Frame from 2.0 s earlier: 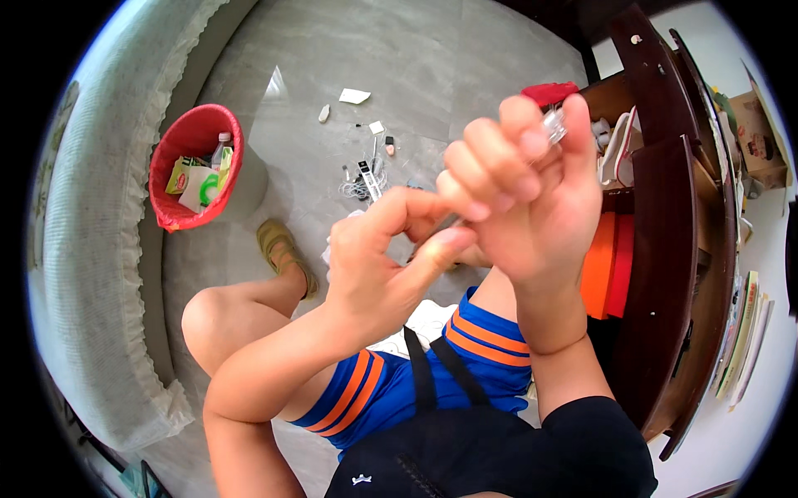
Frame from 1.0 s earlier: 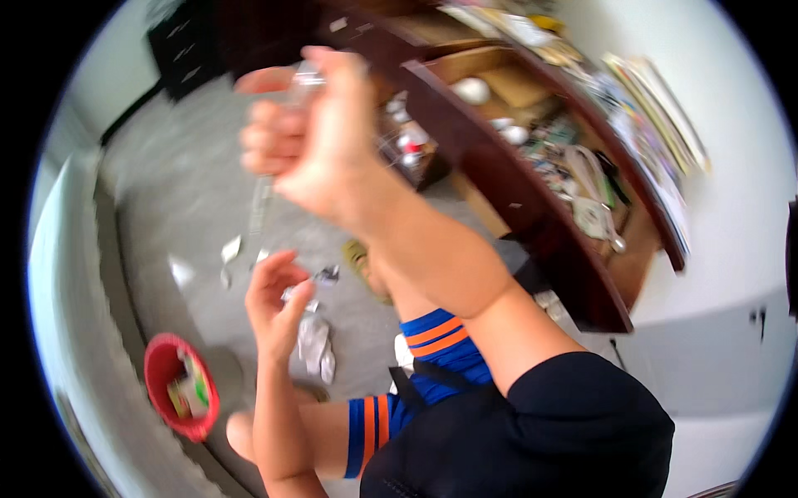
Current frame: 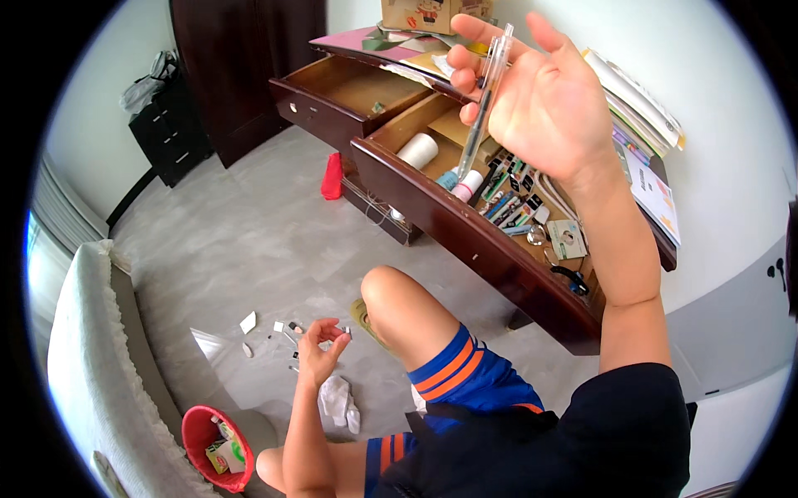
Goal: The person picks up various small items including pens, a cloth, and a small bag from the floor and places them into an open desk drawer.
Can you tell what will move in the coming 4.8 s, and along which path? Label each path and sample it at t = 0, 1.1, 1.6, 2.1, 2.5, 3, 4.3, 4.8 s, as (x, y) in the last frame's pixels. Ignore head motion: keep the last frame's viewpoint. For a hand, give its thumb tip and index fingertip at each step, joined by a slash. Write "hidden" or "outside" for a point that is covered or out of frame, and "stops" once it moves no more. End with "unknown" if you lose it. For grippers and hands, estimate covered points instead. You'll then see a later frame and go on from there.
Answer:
small pink bottle with black cap: (295, 327) (295, 327) (295, 327) (295, 327) (287, 316) (253, 352) hidden hidden
small gray-white eraser: (247, 350) (247, 350) (247, 350) (247, 350) (247, 350) (247, 350) (268, 311) (292, 309)
left hand: (346, 333)/(336, 319) (219, 382)/(224, 390) (214, 414)/(207, 405) (270, 398)/(262, 384) (291, 388)/(283, 375) (267, 349)/(253, 343) (330, 383)/(334, 377) (327, 359)/(306, 340)
right hand: (525, 16)/(467, 23) (385, 189)/(373, 180) (295, 314)/(292, 313) (305, 324)/(302, 314) (291, 322)/(286, 316) (258, 337)/(257, 337) (261, 307)/(262, 314) (306, 329)/(300, 340)

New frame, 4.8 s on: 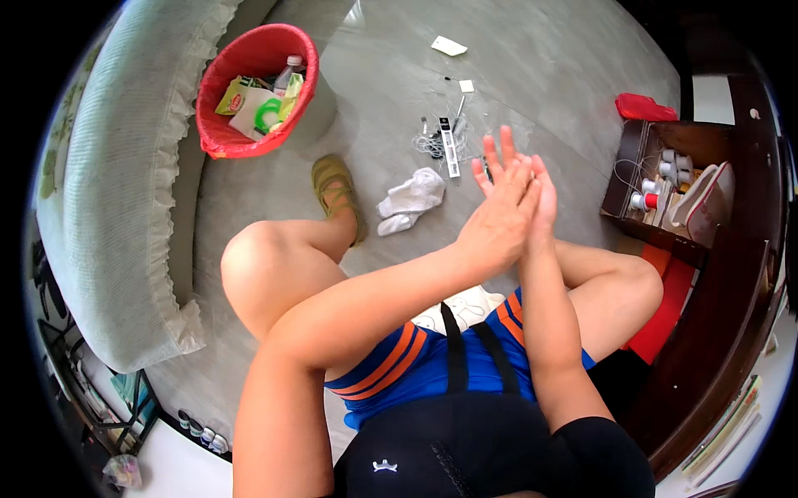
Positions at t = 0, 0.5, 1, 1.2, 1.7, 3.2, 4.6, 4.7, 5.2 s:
small gray-white eraser: (538, 119) (576, 178) hidden hidden hidden hidden hidden hidden hidden
white paper tag: (449, 46) (449, 46) (449, 46) (449, 46) (449, 46) (449, 46) (503, 97) (502, 106) (503, 107)
white cloth: (411, 199) (411, 199) (411, 199) (411, 199) (411, 199) (411, 199) (411, 199) (418, 193) (410, 235)
left hand: (519, 210)/(538, 174) (542, 221)/(550, 198) (588, 206)/(576, 196) (607, 205)/(609, 191) (615, 263)/(645, 232) (505, 248)/(541, 229) (437, 186)/(422, 162) (430, 197)/(417, 171) (405, 228)/(399, 219)
right hand: (536, 157)/(529, 160) (567, 160)/(558, 156) (586, 220)/(569, 195) (611, 235)/(599, 209) (607, 225)/(596, 211) (746, 288)/(744, 238) (507, 100)/(511, 97) (506, 109)/(510, 103) (488, 182)/(494, 155)

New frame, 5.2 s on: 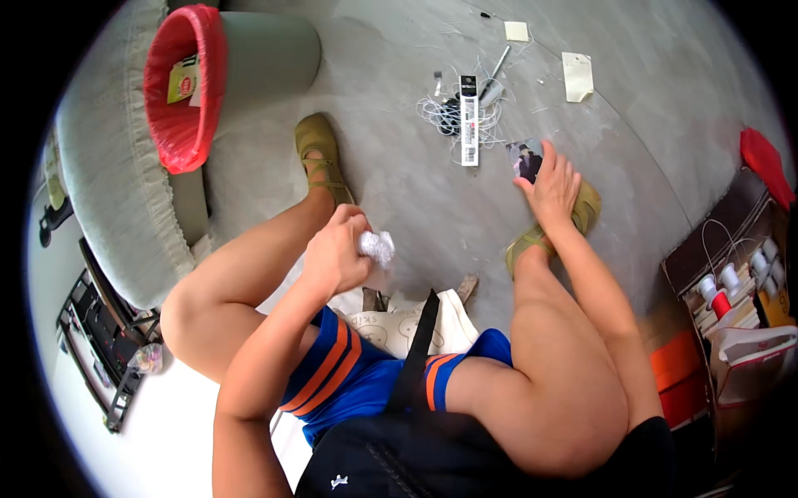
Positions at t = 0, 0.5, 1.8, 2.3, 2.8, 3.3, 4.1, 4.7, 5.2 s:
white paper tag: (577, 76) (577, 76) (491, 79) (471, 76) (450, 119) (331, 183) hidden hidden hidden
white cloth: (375, 248) (352, 276) (337, 281) (350, 278) (231, 178) (117, 243) (248, 282) (284, 298) (316, 307)
bundle of white cord, refill packet and black clip: (463, 118) (463, 118) (453, 116) (472, 108) (484, 176) (406, 235) (166, 85) (203, 113) (203, 113)
small square paper: (516, 31) (516, 31) (449, 70) (434, 81) stops
left hand: (363, 244)/(363, 227) (369, 300)/(367, 278) (392, 353)/(397, 322) (408, 349)/(412, 321) (290, 165)/(287, 150) (179, 137)/(203, 123) (334, 329)/(347, 319) (352, 379)/(373, 354) (376, 384)/(396, 362)
right hand: (527, 176)/(544, 143) (525, 147)/(541, 111) (443, 135)/(447, 77) (481, 107)/(466, 84) (479, 196)/(453, 151) (366, 295)/(300, 260) (132, 108)/(142, 98) (289, 50)/(283, 27) (112, 101)/(136, 90)

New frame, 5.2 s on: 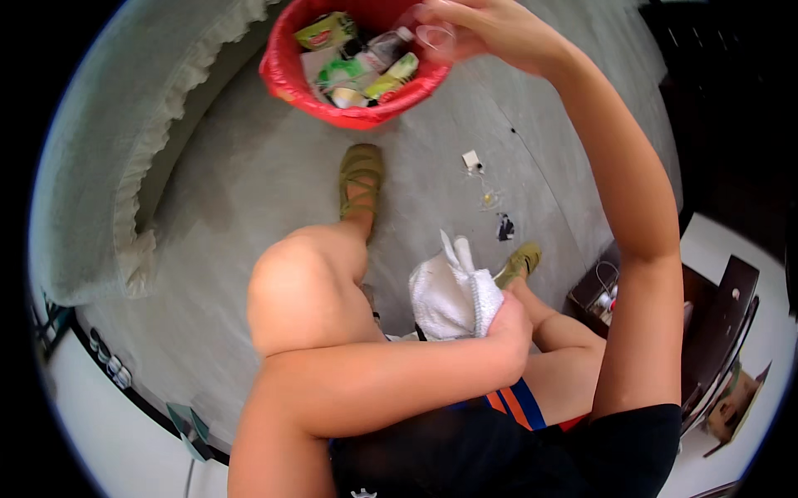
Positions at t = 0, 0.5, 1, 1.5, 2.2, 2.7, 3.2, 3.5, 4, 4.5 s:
white cloth: (454, 293) (429, 302) (436, 296) (442, 290) (433, 291) (438, 294) (432, 303) (430, 304) (434, 296) (433, 291)
small photo card: (505, 227) (505, 227) (501, 223) hidden hidden hidden (505, 212) (500, 244) (499, 258) (499, 258)
left hand: (493, 350)/(498, 333) (477, 347)/(473, 341) (479, 337)/(472, 328) (478, 332)/(474, 323) (474, 334)/(468, 323) (478, 337)/(472, 326) (470, 345)/(466, 333) (469, 345)/(467, 333) (476, 337)/(475, 326) (474, 332)/(474, 323)
right hand: (430, 1)/(424, 19) (539, 217)/(543, 217) (496, 228)/(507, 226) (552, 237)/(555, 232) (551, 196)/(546, 201) (527, 243)/(535, 234) (491, 216)/(504, 206) (497, 234)/(515, 229) (489, 199)/(493, 197) (487, 197)/(494, 195)

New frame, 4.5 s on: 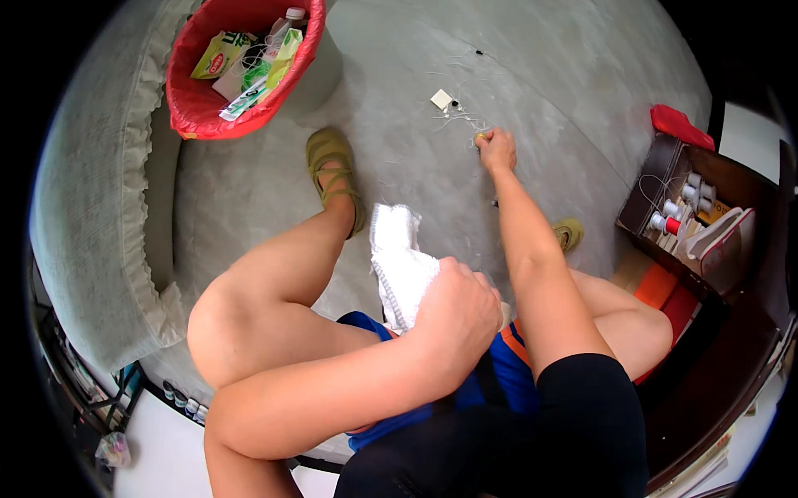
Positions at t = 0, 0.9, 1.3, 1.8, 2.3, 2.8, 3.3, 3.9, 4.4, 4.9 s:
white cloth: (401, 268) (362, 218) (515, 280) (522, 296) (537, 267) (535, 302) (532, 242) hidden hidden hidden
small clear zip bag: (479, 138) (551, 174) (582, 223) (626, 210) (638, 248) (648, 254) (599, 187) hidden hidden hidden
small gold and red badge: (479, 138) (551, 178) (586, 246) (642, 230) (650, 274) hidden hidden hidden hidden hidden
left hand: (466, 307)/(466, 295) (525, 238)/(468, 215) (579, 217)/(555, 217) (610, 203)/(556, 234) (603, 231)/(585, 214) (616, 251)/(592, 238) (565, 176)/(554, 185) unknown
right hand: (481, 134)/(488, 130) (543, 186)/(565, 147) (588, 223)/(602, 188) (607, 221)/(603, 188) (608, 247)/(590, 237) (659, 232)/(681, 190) (622, 136)/(568, 152) unknown

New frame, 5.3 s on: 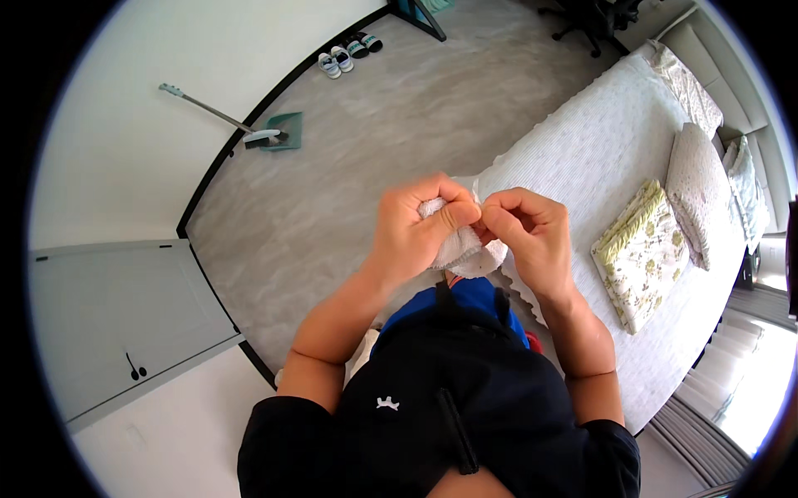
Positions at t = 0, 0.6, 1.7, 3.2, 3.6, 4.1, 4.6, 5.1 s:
white cloth: (464, 247) (465, 70) outside outside outside outside outside outside
small clear zip bag: (478, 203) (475, 31) outside outside outside outside hidden hidden
left hand: (473, 208)/(468, 211) (474, 45)/(468, 46) outside outside outside outside outside outside
right hand: (489, 207)/(480, 212) (487, 34)/(493, 20) outside outside unknown

